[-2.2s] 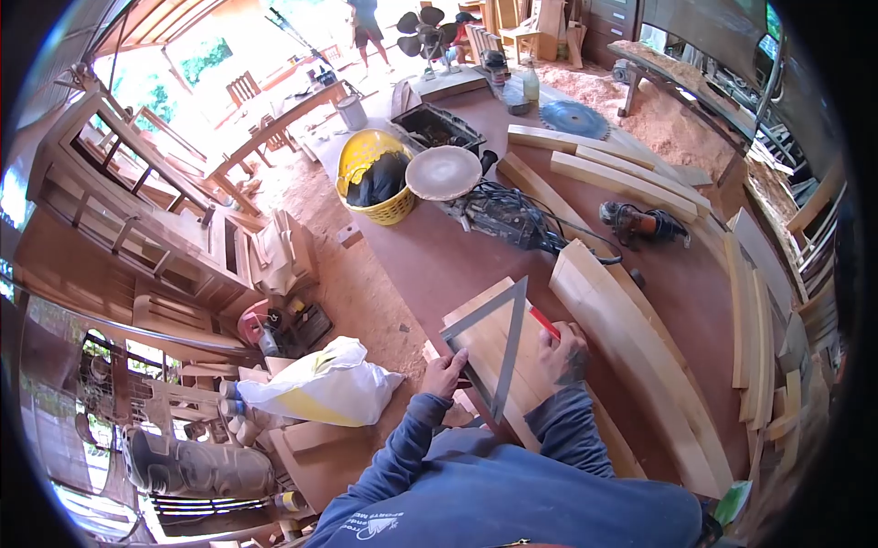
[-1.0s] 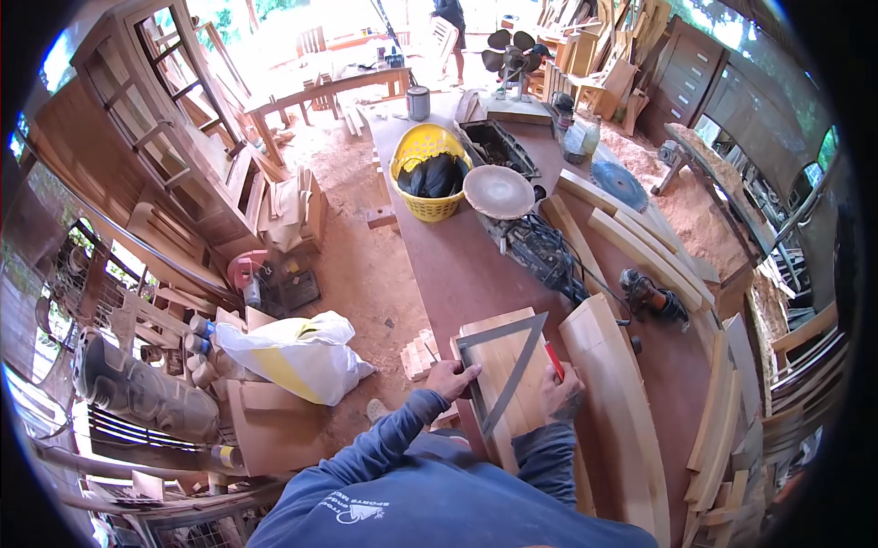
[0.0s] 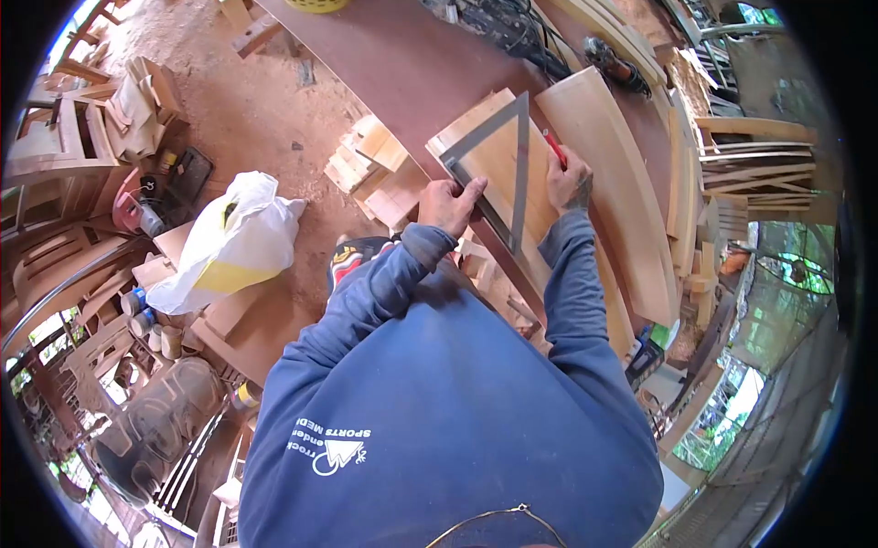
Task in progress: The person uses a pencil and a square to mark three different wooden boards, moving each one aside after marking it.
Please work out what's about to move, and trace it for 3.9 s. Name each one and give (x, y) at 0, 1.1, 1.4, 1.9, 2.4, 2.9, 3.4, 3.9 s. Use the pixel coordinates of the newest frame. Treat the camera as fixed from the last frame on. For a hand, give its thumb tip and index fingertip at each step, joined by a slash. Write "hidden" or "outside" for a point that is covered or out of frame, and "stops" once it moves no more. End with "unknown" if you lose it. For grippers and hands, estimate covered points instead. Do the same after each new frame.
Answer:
metal triangular square: (484, 130) (479, 130) (477, 131) (477, 131) (477, 131) (473, 133) (469, 135) (456, 146)
red carpenter pencil: (556, 148) (549, 77) (543, 75) (541, 76) (542, 75) (520, 74) (509, 80) (486, 97)
right hand: (555, 148)/(556, 150) (514, 87)/(516, 82) (512, 87)/(512, 84) (509, 90)/(513, 88) (510, 90)/(513, 89) (495, 97)/(497, 94) (469, 114)/(471, 111) (461, 125)/(463, 120)

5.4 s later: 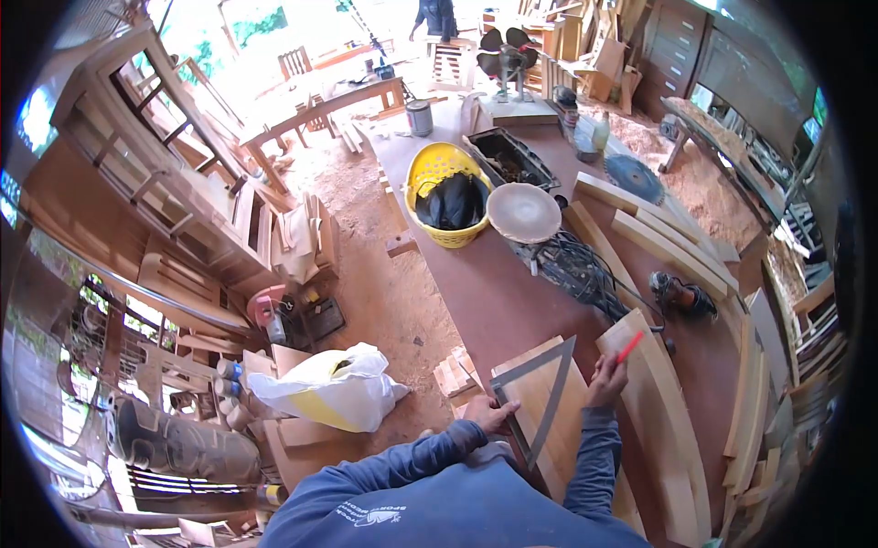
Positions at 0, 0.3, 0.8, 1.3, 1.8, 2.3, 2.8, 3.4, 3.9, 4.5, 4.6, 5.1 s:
metal triangular square: (532, 363) (535, 364) (534, 365) (533, 367) (535, 365) (519, 357) (524, 368) (525, 375) (548, 408) (546, 397) stops
red carpenter pencil: (628, 348) (598, 348) (589, 353) (586, 355) (588, 355) (598, 349) (613, 347) (625, 422) (574, 505) (603, 405) (600, 399) (599, 385)
left hand: (519, 403)/(511, 414) (522, 401)/(514, 413) (520, 400)/(513, 411) (488, 386)/(500, 399) (507, 400)/(509, 403) (504, 390)/(507, 373) (505, 424)/(525, 416) (489, 406)/(489, 406) (523, 436)/(521, 444) (521, 426)/(519, 437) stops
right hand: (614, 354)/(604, 360) (600, 355)/(598, 360) (594, 358)/(595, 365) (589, 360)/(590, 367) (588, 362)/(589, 370) (593, 358)/(589, 368) (601, 355)/(594, 365) (607, 415)/(599, 418) (563, 491)/(555, 486) (584, 399)/(576, 399) (579, 389)/(573, 390) (574, 377)/(576, 382)

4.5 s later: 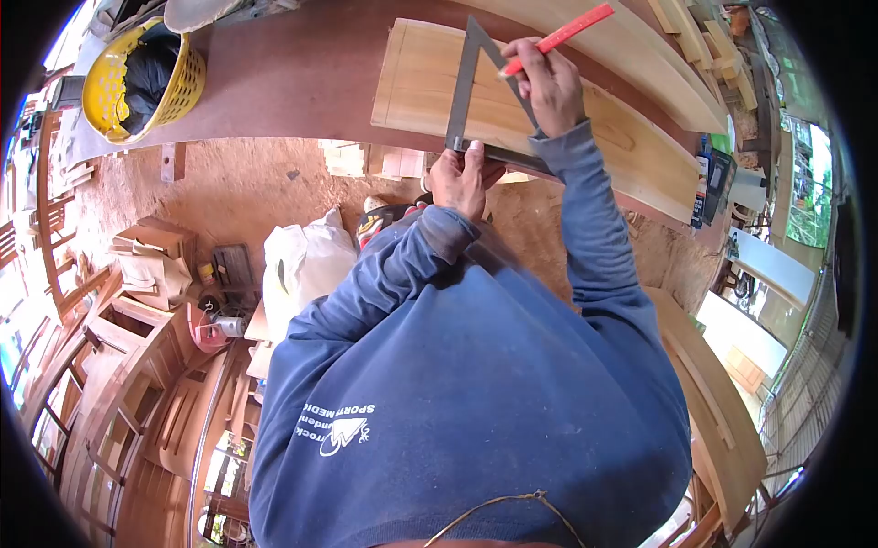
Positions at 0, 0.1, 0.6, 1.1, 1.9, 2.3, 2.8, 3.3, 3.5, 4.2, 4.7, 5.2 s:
metal triangular square: (464, 85) (462, 87) (460, 91) (460, 92) (460, 92) (460, 92) (455, 116) (459, 106) (456, 126) (458, 86) (458, 87) (461, 79)
red carpenter pencil: (556, 38) (540, 35) (515, 21) (483, 24) (484, 25) (468, 27) (463, 69) (469, 49) (462, 61) (472, 13) (466, 4) outside
right hand: (524, 47)/(510, 56) (501, 42)/(492, 50) (475, 36)/(480, 40) (460, 34)/(474, 36) (455, 38)/(473, 39) (452, 41)/(467, 36) (430, 95)/(449, 82) (435, 100)/(450, 92) (436, 100)/(448, 92) (446, 45)/(461, 43) (448, 30)/(460, 27) outside/(498, 0)

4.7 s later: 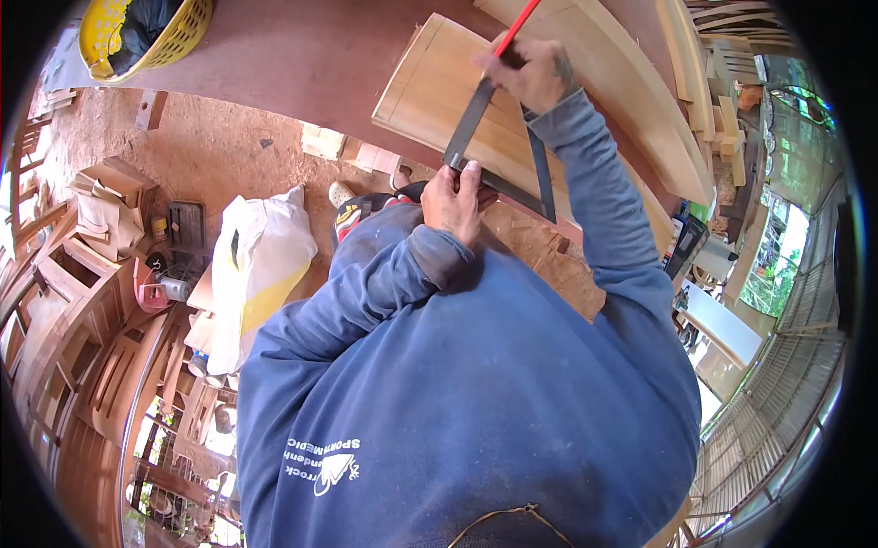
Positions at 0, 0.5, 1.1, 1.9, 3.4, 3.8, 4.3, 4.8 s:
metal triangular square: (475, 110) (480, 102) (487, 110) (637, 353) (693, 308) (692, 293) (683, 285) (683, 285)
red carpenter pencil: (514, 29) (588, 20) (599, 300) (622, 364) (696, 331) (700, 336) (707, 307) (708, 300)
pale wooden board: (521, 140) (521, 140) (521, 140) (636, 256) (690, 261) (672, 265) stops
left hand: (471, 162)/(480, 167) (472, 162)/(480, 167) (479, 166)/(481, 170) (602, 271)/(640, 260) (699, 323)/(708, 294) (699, 251)/(702, 243) (687, 246)/(690, 241) (687, 246)/(688, 241)
right hand: (487, 50)/(498, 49) (538, 32)/(548, 36) (593, 294)/(591, 283) (631, 352)/(627, 352) (698, 310)/(686, 307) (706, 314)/(697, 305) (713, 311)/(703, 300) (701, 292)/(706, 285)

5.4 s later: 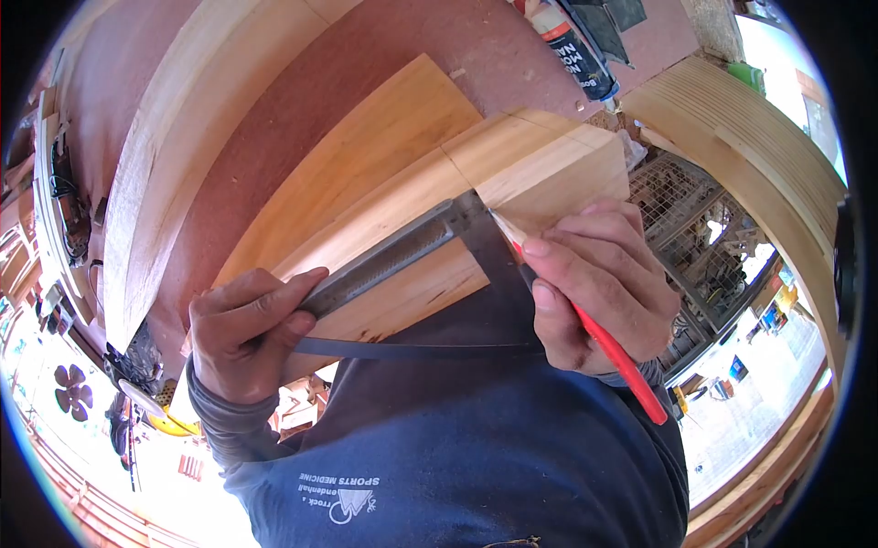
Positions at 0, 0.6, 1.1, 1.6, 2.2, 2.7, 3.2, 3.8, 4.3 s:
metal triangular square: (497, 263) (498, 267) (497, 264) (504, 277) (467, 402) (162, 496) (174, 442) (203, 454) (194, 423)
red carpenter pencil: (587, 319) (591, 325) (588, 337) (612, 379) (605, 286) (314, 547) (147, 438) (163, 409) (162, 384)
left hand: (302, 321)/(313, 272) (305, 317)/(312, 273) (303, 320)/(310, 273) (304, 330)/(304, 286) (292, 380)/(286, 350) (183, 494)/(203, 488) (241, 471)/(256, 461) (189, 426)/(168, 428) (185, 415)/(158, 402)
right hand: (555, 272)/(541, 247) (554, 271)/(542, 248) (553, 279)/(547, 257) (569, 305)/(563, 299) (552, 289)/(522, 276) (271, 530)/(254, 485) (168, 444)/(169, 425) (186, 421)/(184, 405) (182, 400)/(181, 388)

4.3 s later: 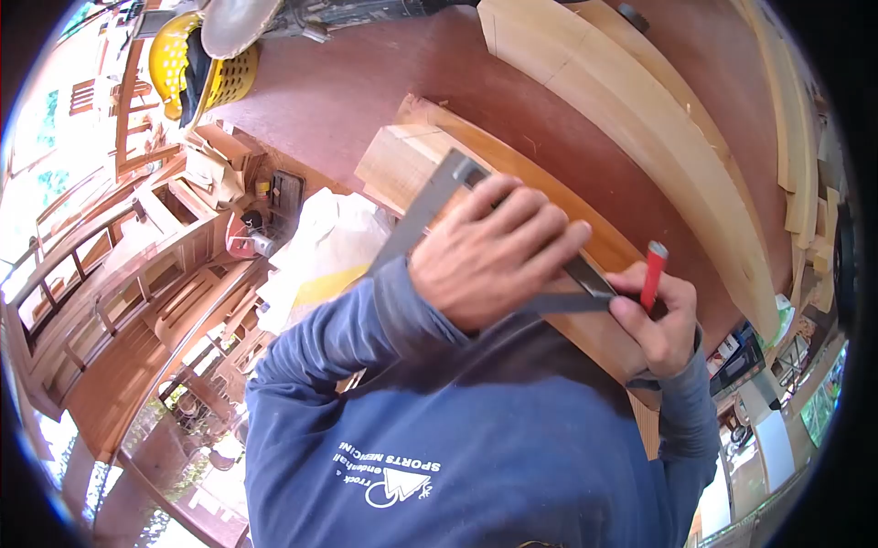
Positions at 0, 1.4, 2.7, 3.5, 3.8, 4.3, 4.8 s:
metal triangular square: (416, 219) (460, 249) (459, 245) (465, 243) (462, 243) (466, 241) (452, 255)
red carpenter pencil: (652, 279) (677, 305) (565, 116) (603, 131) (590, 119) (569, 76) (511, 131)
left hand: (549, 274)/(583, 222) (569, 293)/(591, 255) (566, 298)/(593, 258) (571, 306)/(596, 264) (568, 307)/(590, 269) stops
right hand: (620, 305)/(612, 282) (633, 324)/(632, 301) (499, 208)/(493, 163) (513, 187)/(520, 167) (506, 177)/(512, 164) (495, 146)/(505, 135) (462, 199)/(470, 188)

